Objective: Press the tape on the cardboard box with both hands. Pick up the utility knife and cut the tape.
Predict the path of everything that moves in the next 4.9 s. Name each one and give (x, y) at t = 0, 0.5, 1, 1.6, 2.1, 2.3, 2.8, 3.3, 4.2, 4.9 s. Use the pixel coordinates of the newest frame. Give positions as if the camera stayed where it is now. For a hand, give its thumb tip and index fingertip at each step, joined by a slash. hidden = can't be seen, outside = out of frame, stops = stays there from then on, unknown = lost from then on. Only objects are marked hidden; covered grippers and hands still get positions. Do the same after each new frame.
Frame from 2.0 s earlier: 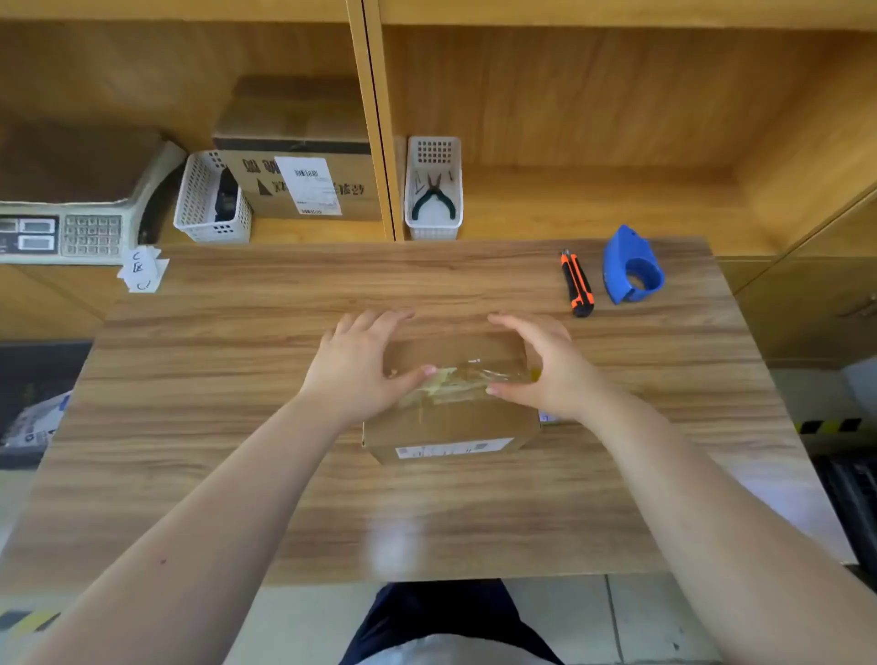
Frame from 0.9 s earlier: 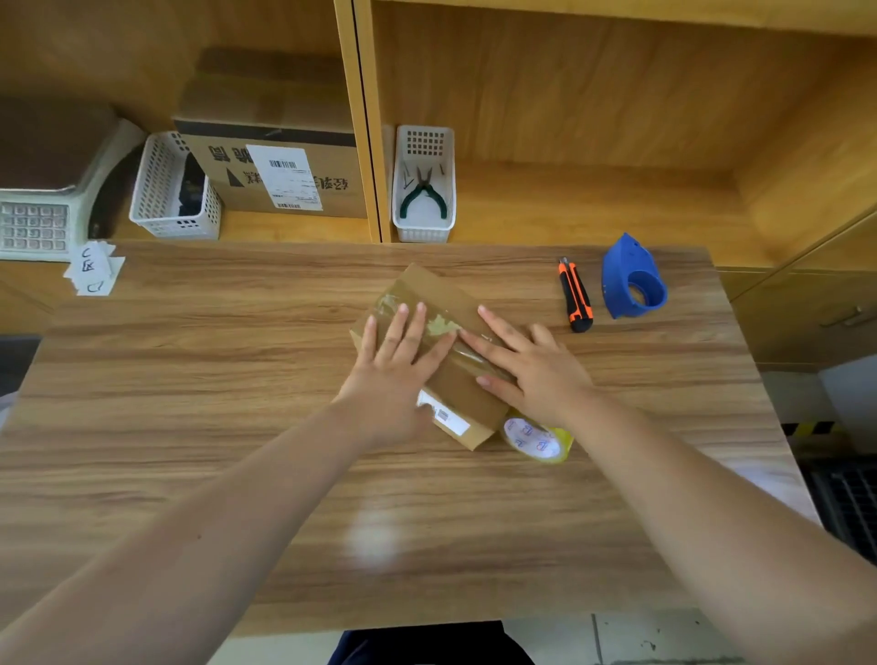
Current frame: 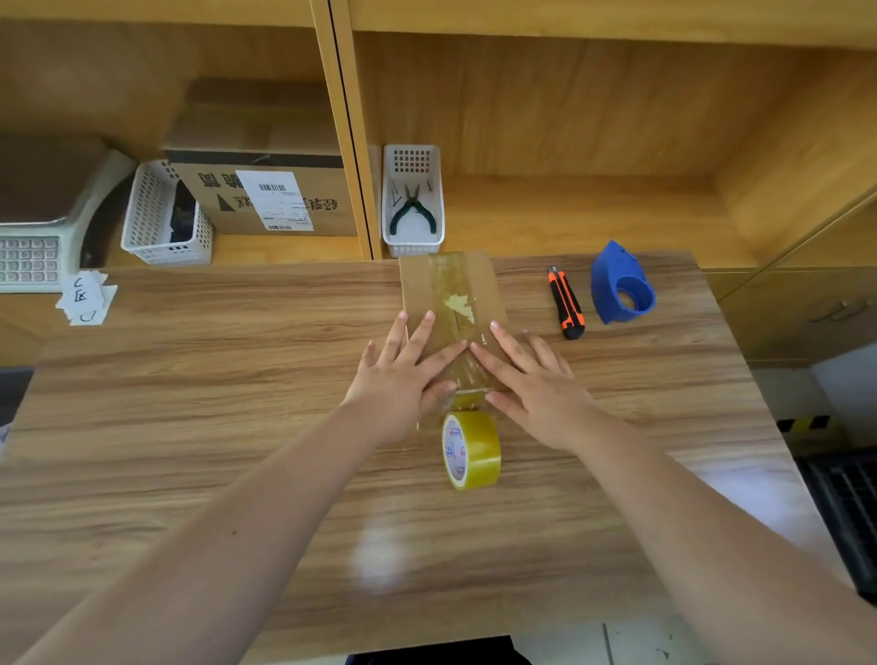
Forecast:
yellowish clear tape roll: (471, 450) (471, 449) (474, 446) (477, 439) (479, 436) (478, 436) (475, 436) (480, 444) (478, 496) (474, 502)
orange and black utility knife: (566, 303) (566, 303) (566, 303) (565, 295) (562, 294) (561, 300) (559, 322) (584, 375) (555, 445) (534, 454)
left hand: (453, 379)/(460, 337) (377, 388)/(394, 402) (479, 417)/(458, 415) (479, 410)/(469, 440) (476, 411)/(468, 433) (481, 407)/(468, 445) (488, 448)/(483, 448) (485, 454)/(485, 450) (482, 496)/(483, 483) (476, 503)/(477, 488)
right hand: (489, 392)/(478, 342) (563, 337)/(568, 303) (563, 332)/(578, 309) (559, 318)/(580, 304) (560, 313)/(580, 303) (553, 319)/(578, 304) (555, 345)/(551, 332) (594, 370)/(583, 393) (556, 463)/(603, 451) (539, 480)/(576, 465)

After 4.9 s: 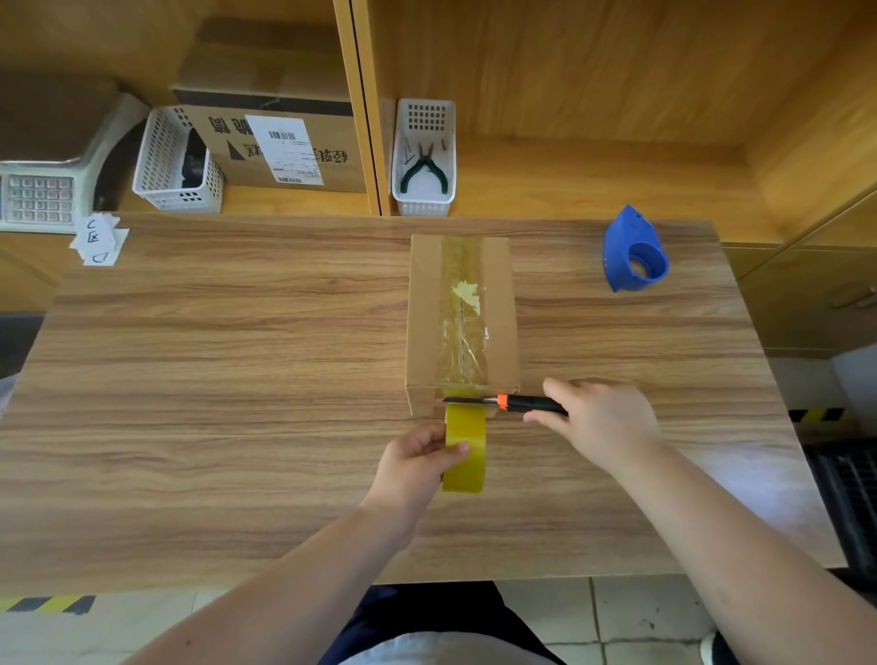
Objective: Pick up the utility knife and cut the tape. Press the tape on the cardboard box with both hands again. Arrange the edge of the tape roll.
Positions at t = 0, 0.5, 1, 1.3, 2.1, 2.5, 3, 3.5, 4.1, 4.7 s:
yellowish clear tape roll: (465, 447) (443, 462) (412, 461) (413, 465) (413, 471) (413, 471) (413, 471) (413, 471) (414, 465) (435, 456)
orange and black utility knife: (526, 403) (522, 433) (491, 463) (486, 465) (507, 519) stops
left hand: (466, 448)/(468, 435) (452, 475)/(448, 465) (423, 497)/(427, 485) (426, 502)/(438, 472) (469, 396)/(452, 335) (450, 398)/(451, 333) (449, 398)/(448, 333) (449, 403)/(453, 327) (441, 516)/(442, 444) (417, 476)/(421, 406)
right hand: (531, 432)/(569, 418) (527, 441)/(542, 435) (502, 473)/(505, 459) (500, 467)/(504, 462) (470, 383)/(475, 331) (476, 389)/(473, 331) (469, 390)/(471, 333) (483, 403)/(478, 343) (440, 495)/(451, 434) (441, 465)/(449, 422)

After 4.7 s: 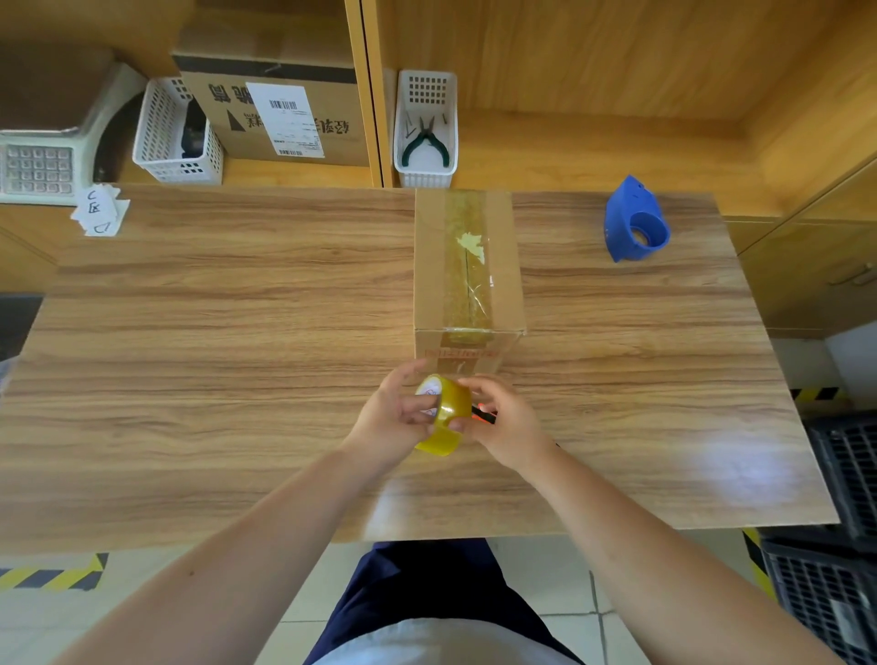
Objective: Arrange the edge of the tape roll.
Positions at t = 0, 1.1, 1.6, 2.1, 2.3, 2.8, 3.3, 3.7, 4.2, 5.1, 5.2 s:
yellowish clear tape roll: (441, 414) (467, 400) (471, 393) (469, 392) (483, 402) (495, 412) (493, 427) (496, 413) (492, 405) (497, 404) (495, 397)
left hand: (424, 432)/(427, 365) (480, 440)/(475, 367) (498, 405)/(478, 347) (489, 368)/(474, 360) (503, 384)/(493, 355) (516, 419)/(506, 387) (510, 433)/(492, 376) (495, 372)/(492, 366) (506, 323)/(504, 330) (498, 307)/(507, 332) (499, 310)/(507, 333)
right hand: (447, 422)/(454, 383) (476, 368)/(474, 377) (492, 339)/(488, 352) (495, 307)/(490, 320) (499, 307)/(496, 322) (511, 295)/(503, 307) (502, 315)/(500, 280) (507, 330)/(505, 282) (513, 315)/(520, 263) (520, 332)/(520, 310) (519, 334)/(521, 311)

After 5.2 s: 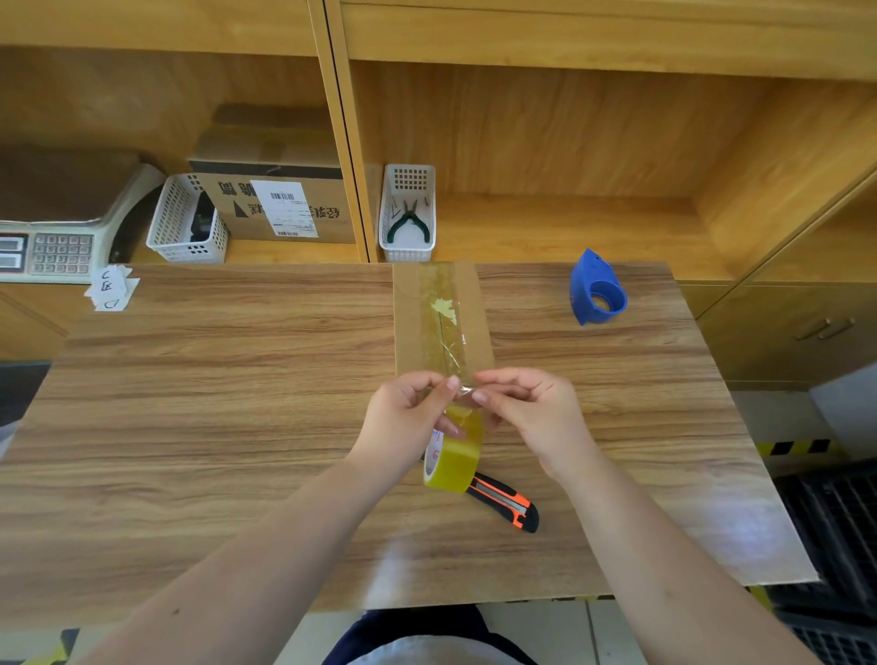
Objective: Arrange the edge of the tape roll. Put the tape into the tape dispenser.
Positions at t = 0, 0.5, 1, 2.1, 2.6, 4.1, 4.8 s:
yellowish clear tape roll: (452, 457) (457, 440) (452, 440) (444, 434) (455, 427) (433, 394) (498, 312)
left hand: (455, 377)/(463, 397) (462, 385)/(463, 401) (466, 416)/(458, 378) (463, 464)/(447, 400) (478, 470)/(444, 380) (433, 456)/(441, 335) (491, 361)/(474, 259)
right hand: (474, 398)/(474, 378) (474, 387)/(475, 379) (467, 401)/(465, 395) (447, 389)/(447, 384) (477, 335)/(478, 336) (438, 431)/(436, 346) (500, 360)/(524, 281)

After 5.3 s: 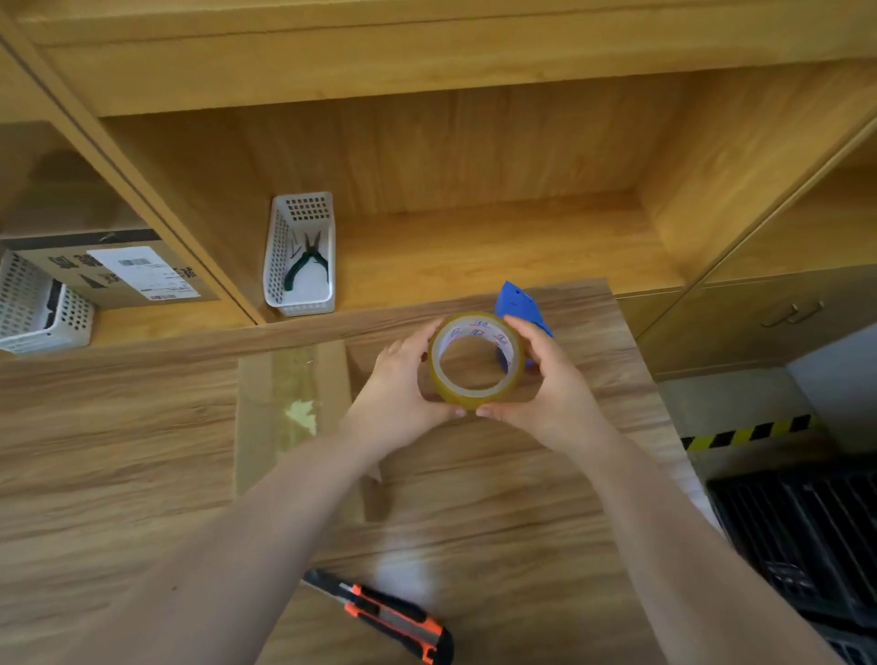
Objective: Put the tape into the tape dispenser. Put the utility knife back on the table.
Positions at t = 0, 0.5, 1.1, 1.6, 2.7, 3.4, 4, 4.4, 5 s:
yellowish clear tape roll: (476, 359) (544, 324) (589, 324) stops
orange and black utility knife: (386, 616) (386, 616) (386, 616) (386, 616) (386, 616) (386, 616) (364, 607) (360, 615) (410, 655)
left hand: (472, 413)/(446, 316) (524, 356)/(515, 299) (577, 297)/(566, 298) (584, 291)/(574, 300) (488, 378)/(504, 361) (298, 510)/(322, 481) (307, 630)/(324, 617) (338, 624)/(351, 620) (378, 612)/(396, 621)
right hand: (477, 413)/(503, 319) (536, 362)/(577, 294) (576, 346)/(623, 309) (577, 349)/(618, 317) (513, 406)/(536, 376) (405, 542)/(409, 509) (359, 645)/(379, 601) (362, 642)/(373, 614) (392, 614)/outside

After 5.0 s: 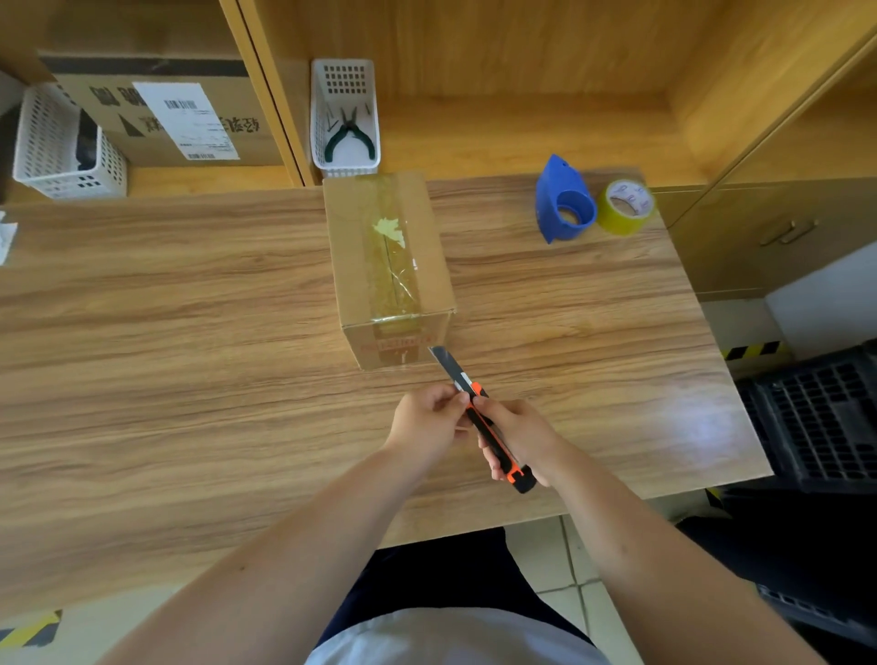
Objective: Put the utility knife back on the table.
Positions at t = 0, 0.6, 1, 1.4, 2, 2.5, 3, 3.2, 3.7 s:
orange and black utility knife: (489, 426) (538, 385) (538, 308) (549, 262) (525, 215) (518, 209) (517, 217) (516, 217) (524, 205)
left hand: (462, 394)/(479, 399) (510, 330)/(528, 344) (513, 261)/(520, 266) (533, 224)/(526, 224) (529, 210)/(507, 198) (523, 213)/(499, 198) (520, 222)/(503, 203) (519, 224)/(505, 205) (518, 216)/(511, 200)
right hand: (473, 396)/(482, 444) (532, 385)/(509, 375) (553, 351)/(539, 336) (568, 302)/(566, 286) (539, 246)/(534, 238) (528, 235)/(532, 229) (526, 242)/(531, 235) (524, 243)/(530, 233) (528, 236)/(541, 222)

